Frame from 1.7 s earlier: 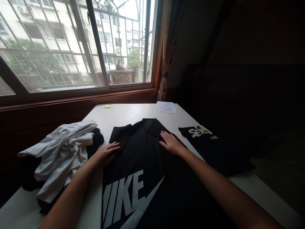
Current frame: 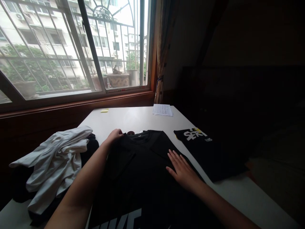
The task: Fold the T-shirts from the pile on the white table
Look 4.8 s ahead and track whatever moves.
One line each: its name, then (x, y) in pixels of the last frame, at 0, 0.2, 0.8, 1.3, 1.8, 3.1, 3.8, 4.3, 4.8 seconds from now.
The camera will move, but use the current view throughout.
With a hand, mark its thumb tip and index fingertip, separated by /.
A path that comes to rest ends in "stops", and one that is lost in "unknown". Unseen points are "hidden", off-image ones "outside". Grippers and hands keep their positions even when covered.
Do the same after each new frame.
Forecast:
black Nike T-shirt: (144, 197) (143, 193) (141, 173) (143, 172) (144, 175) (147, 175) (155, 170) (159, 171) (167, 167)
left hand: (123, 135)/(123, 135) (119, 132)/(119, 132) (122, 135)/(124, 130) (123, 141)/(125, 135) (122, 143)/(124, 136) (121, 142)/(122, 135) (120, 145)/(118, 140) (116, 150)/(117, 142) (105, 164)/(109, 153)
right hand: (167, 168)/(167, 154) (163, 163)/(163, 150) (150, 144)/(149, 135) (157, 144)/(158, 137) (167, 158)/(167, 148) (212, 173)/(208, 170) (200, 136)/(200, 132) unknown

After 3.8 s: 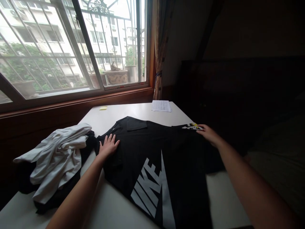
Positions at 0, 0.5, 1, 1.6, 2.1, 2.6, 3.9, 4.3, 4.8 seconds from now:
black Nike T-shirt: (152, 164) (156, 165) (163, 160) (163, 162) (160, 165) (159, 166) stops
left hand: (118, 141)/(116, 136) (114, 146)/(115, 138) (104, 159)/(107, 148) (99, 163)/(101, 153) (97, 171)/(100, 161) (95, 172)/(98, 160) (118, 174)/(122, 159) (117, 173)/(121, 158) (113, 176)/(117, 160)

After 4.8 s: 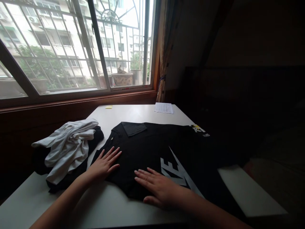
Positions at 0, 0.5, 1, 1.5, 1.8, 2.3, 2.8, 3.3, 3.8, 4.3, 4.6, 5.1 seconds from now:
black Nike T-shirt: (161, 160) (156, 163) (156, 165) (157, 165) (157, 164) stops
left hand: (118, 166)/(121, 153) (112, 173)/(115, 158) unknown
right hand: (146, 203)/(135, 178) (173, 162)/(169, 150) (174, 165)/(169, 151) (161, 139)/(162, 132) (157, 136)/(158, 130) unknown

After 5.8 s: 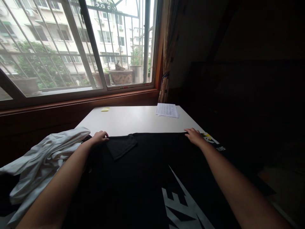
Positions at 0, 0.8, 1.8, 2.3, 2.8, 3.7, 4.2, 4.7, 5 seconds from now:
black Nike T-shirt: (156, 183) (156, 178) (158, 189) (159, 196) (159, 183) (161, 178) stops
left hand: (108, 139)/(107, 138) (107, 133)/(106, 132) (96, 145)/(98, 143) (90, 149)/(93, 146) (107, 128)/(108, 127) (133, 136)/(135, 135) (134, 133)/(133, 134) stops
right hand: (186, 134)/(184, 131) (191, 127)/(187, 124) (222, 138)/(216, 134) (232, 148)/(226, 143) (209, 130)/(206, 126) (194, 130)/(193, 128) stops

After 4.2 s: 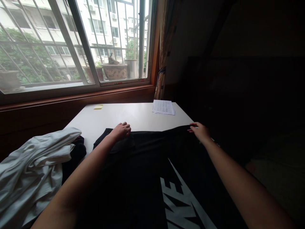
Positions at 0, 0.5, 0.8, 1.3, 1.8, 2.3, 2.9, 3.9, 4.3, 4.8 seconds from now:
black Nike T-shirt: (157, 177) (157, 177) (157, 177) (157, 176) (157, 175) (157, 175) (158, 176) (159, 201) (159, 214) outside
left hand: (129, 133)/(129, 133) (129, 134)/(129, 135) (129, 132)/(129, 134) (130, 128)/(130, 127) (131, 127)/(131, 128) (128, 131)/(127, 130) (126, 127)/(127, 128) (108, 144)/(107, 144) (87, 208)/(91, 205) outside
right hand: (191, 127)/(190, 125) (190, 127)/(190, 125) (190, 127)/(190, 125) (191, 127)/(190, 125) (190, 128)/(189, 125) (190, 127)/(189, 126) (198, 124)/(197, 123) (256, 157)/(256, 151) unknown

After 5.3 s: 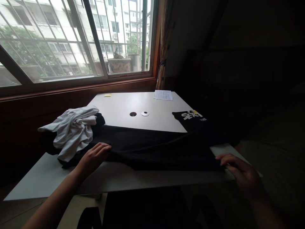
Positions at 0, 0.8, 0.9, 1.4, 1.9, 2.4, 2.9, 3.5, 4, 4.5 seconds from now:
black Nike T-shirt: (159, 149) (156, 150) (155, 150) (154, 150) (154, 148) (152, 149) (151, 150) (155, 149) (153, 148) (154, 151)
left hand: (108, 152)/(112, 149) (93, 148)/(97, 146) (93, 148)/(97, 146) (91, 152)/(94, 152) (96, 159)/(99, 154) (99, 159)/(100, 157) (99, 157)/(101, 156) stops
right hand: (224, 164)/(223, 165) (116, 165)/(120, 158) (121, 160)/(120, 157) (128, 154)/(127, 158) (141, 164)/(135, 157) (178, 161)/(167, 160) (208, 166)/(203, 162) (205, 116)/(197, 116) (219, 148)/(214, 147) (227, 168)/(224, 172)

